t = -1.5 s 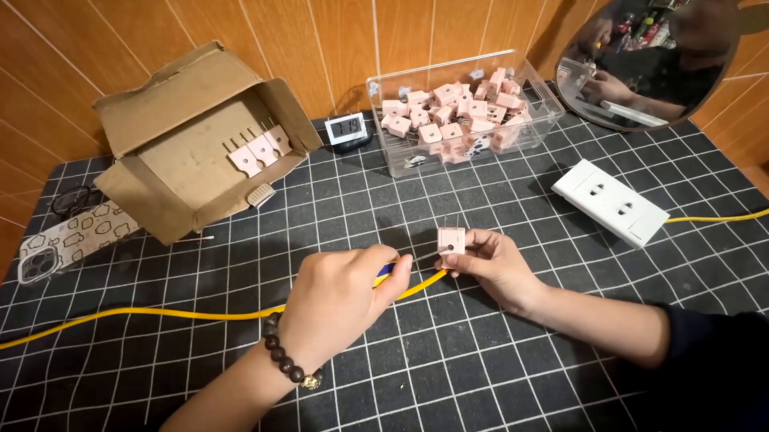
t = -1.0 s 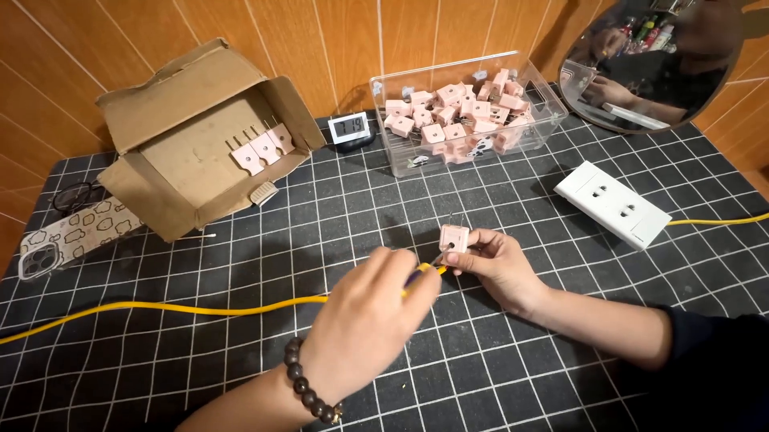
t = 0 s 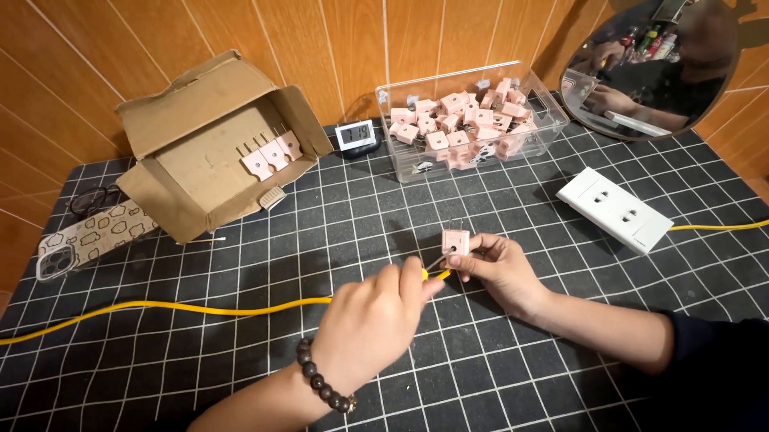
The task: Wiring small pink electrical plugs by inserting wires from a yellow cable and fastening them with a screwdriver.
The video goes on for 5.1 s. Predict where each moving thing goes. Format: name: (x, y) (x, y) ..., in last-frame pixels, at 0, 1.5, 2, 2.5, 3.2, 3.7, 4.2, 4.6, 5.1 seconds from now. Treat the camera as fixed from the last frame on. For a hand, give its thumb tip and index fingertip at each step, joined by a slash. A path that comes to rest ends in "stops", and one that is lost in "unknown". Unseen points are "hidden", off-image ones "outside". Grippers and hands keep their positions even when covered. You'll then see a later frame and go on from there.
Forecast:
yellow and blue screwdriver: (425, 274) (444, 258) (417, 262) (418, 263) (415, 263) (397, 273) (439, 260) (418, 267) (416, 265)
left hand: (443, 287)/(413, 269) (437, 282)/(441, 268) (433, 278)/(412, 248) (432, 277)/(402, 266) (420, 268)/(406, 268) (414, 261)/(398, 279) (419, 281)/(428, 274) (425, 280)/(410, 269) (425, 271)/(401, 280)

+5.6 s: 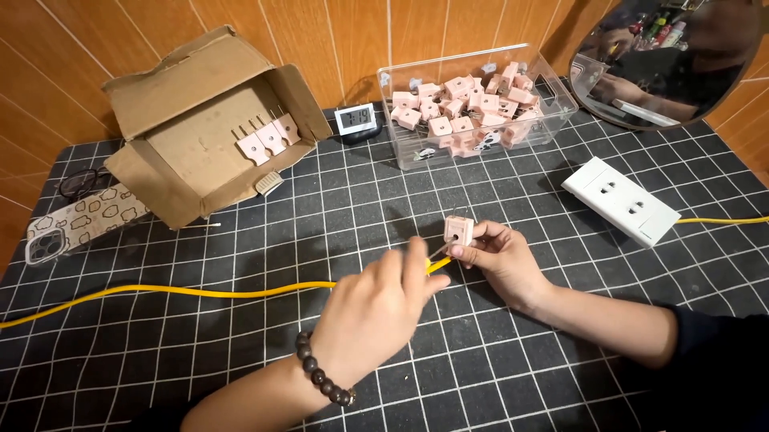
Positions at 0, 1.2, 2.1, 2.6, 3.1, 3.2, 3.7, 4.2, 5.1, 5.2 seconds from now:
pink electrical plug: (458, 233) (452, 232) (450, 232) (461, 228) (463, 253) (453, 266) (434, 254) (425, 250) (426, 267) (426, 267)
yellow and blue screwdriver: (429, 264) (426, 257) (387, 230) (373, 220) (353, 233) stops
yellow cable: (231, 294) (224, 302) (222, 305) (218, 303) (215, 297) (209, 283) (197, 293) (200, 307) (212, 309) (212, 309)
white power strip with yellow cord: (621, 200) (621, 200) (621, 200) (621, 200) (621, 200) (621, 200) (619, 200) (466, 278) (457, 272) (455, 271)
left hand: (447, 283)/(419, 242) (422, 265)/(444, 239) (421, 251)/(426, 251) (364, 230)/(369, 212) (459, 289)/(455, 249) (453, 281)/(452, 241) (430, 257)/(424, 244) (436, 258)/(428, 242) (432, 301)/(428, 234) (433, 302)/(419, 228)
right hand: (456, 254)/(464, 243) (456, 248)/(454, 244) (456, 246)/(457, 243) (473, 222)/(453, 214) (469, 256)/(466, 257) (460, 273)/(455, 274) (585, 237)/(634, 173) (479, 311)/(466, 248) (463, 303)/(448, 245) (462, 304)/(455, 232)

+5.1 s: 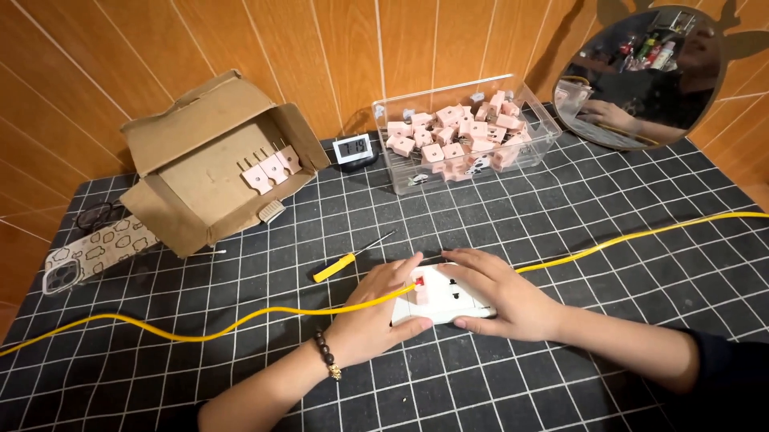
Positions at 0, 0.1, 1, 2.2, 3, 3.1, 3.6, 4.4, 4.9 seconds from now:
pink electrical plug: (422, 290) (422, 290) (422, 290) (422, 290) (422, 290) (422, 290) (422, 290) (436, 277) (453, 279)
white power strip with yellow cord: (446, 294) (444, 293) (447, 295) (446, 296) (444, 295) (445, 296) (444, 297) (456, 306) (461, 305)
left hand: (427, 323)/(421, 257) (428, 324)/(412, 251) (428, 321)/(418, 256) (429, 321)/(420, 269) (429, 322)/(414, 252) (428, 321)/(420, 268) (428, 322)/(421, 268) (443, 282)/(443, 265) (464, 288)/(457, 270)
right hand: (457, 325)/(440, 267) (456, 325)/(447, 254) (455, 326)/(441, 262) (456, 325)/(440, 267) (456, 325)/(461, 239) (456, 326)/(439, 267) (455, 327)/(440, 267) stops

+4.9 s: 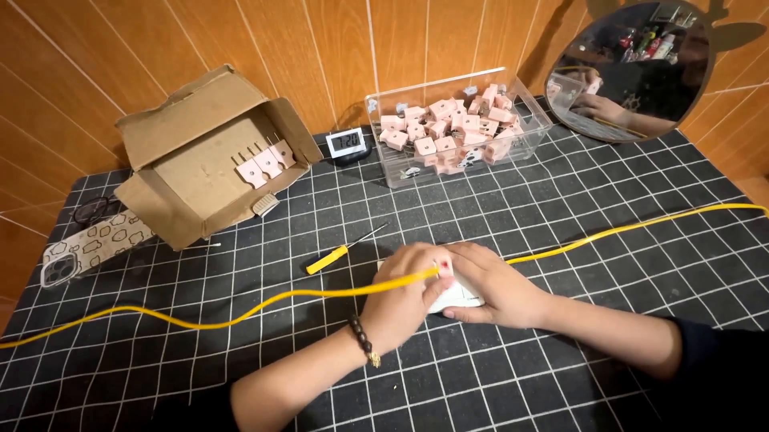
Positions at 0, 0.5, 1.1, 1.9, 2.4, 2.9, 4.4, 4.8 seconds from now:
pink electrical plug: (443, 268) (445, 273) (445, 273) (445, 273) (446, 295) (402, 256) (437, 240) (436, 243)
yellow cable: (225, 324) (227, 323) (227, 323) (227, 323) (229, 351) (200, 341) (207, 301) (218, 304)
white power strip with yellow cord: (447, 290) (436, 285) (434, 284) (436, 285) (432, 288) (433, 282) (607, 206) (607, 206)
left hand: (453, 277)/(447, 260) (421, 311)/(420, 248) (427, 310)/(416, 247) (428, 310)/(420, 263) (431, 332)/(458, 312) (419, 302)/(412, 258) (389, 277)/(396, 266) (343, 249)/(351, 226)
right hand: (443, 316)/(436, 258) (446, 316)/(437, 244) (447, 315)/(434, 255) (445, 315)/(436, 252) (444, 324)/(439, 262) (445, 319)/(443, 252) (443, 245)/(425, 231) (444, 244)/(425, 223)

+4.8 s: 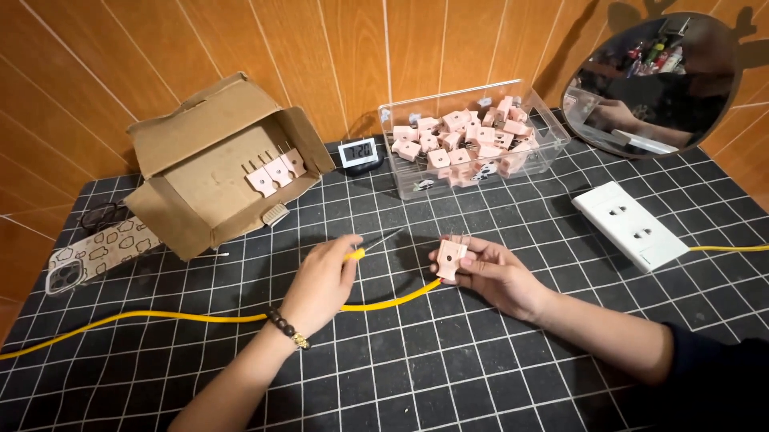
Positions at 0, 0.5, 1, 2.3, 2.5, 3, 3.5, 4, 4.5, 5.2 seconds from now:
yellow and blue screwdriver: (359, 253) (397, 276) (397, 276) (391, 268) (393, 274) (393, 269) (391, 274) (392, 269) (393, 271) (401, 282)
left hand: (353, 263)/(361, 240) (376, 284)/(400, 272) (407, 290)/(402, 278) (383, 274)/(394, 248) (385, 270)/(393, 264) (385, 273)/(399, 254) (381, 266)/(389, 265) (386, 272)/(398, 255) (383, 270)/(393, 262) (396, 283)/(401, 278)
right hand: (458, 261)/(437, 238) (459, 263)/(437, 240) (458, 265)/(440, 238) (455, 262)/(448, 238) (457, 258)/(449, 237) (457, 258)/(451, 238) (454, 258)/(449, 239) (455, 257)/(452, 238) (457, 253)/(452, 234) (459, 244)/(447, 238)

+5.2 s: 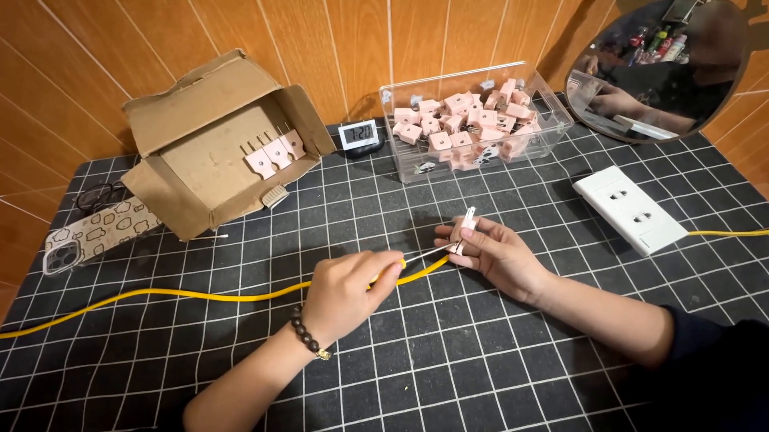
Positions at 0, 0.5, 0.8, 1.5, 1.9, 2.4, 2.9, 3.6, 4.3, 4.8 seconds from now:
pink electrical plug: (463, 234) (455, 229) (456, 228) (459, 234) (489, 219) (489, 220) (498, 210) stops
yellow and blue screwdriver: (402, 263) (392, 249) (381, 243) (409, 290) (411, 293) (413, 292) (411, 272) (404, 254) (401, 253) (405, 262)
left hand: (397, 264)/(403, 259) (389, 257)/(395, 242) (375, 251)/(380, 229) (404, 287)/(399, 281) (404, 294)/(413, 278) (405, 294)/(411, 279) (416, 283)/(414, 249) (395, 262)/(406, 248) (391, 260)/(404, 243) (396, 267)/(407, 253)
right hand: (460, 227)/(447, 221) (461, 224)/(443, 223) (465, 224)/(445, 223) (469, 223)/(445, 224) (480, 212)/(469, 207) (475, 227)/(476, 193) (467, 230)/(457, 224) (477, 226)/(470, 225) (472, 232)/(467, 236) (471, 232)/(467, 233)

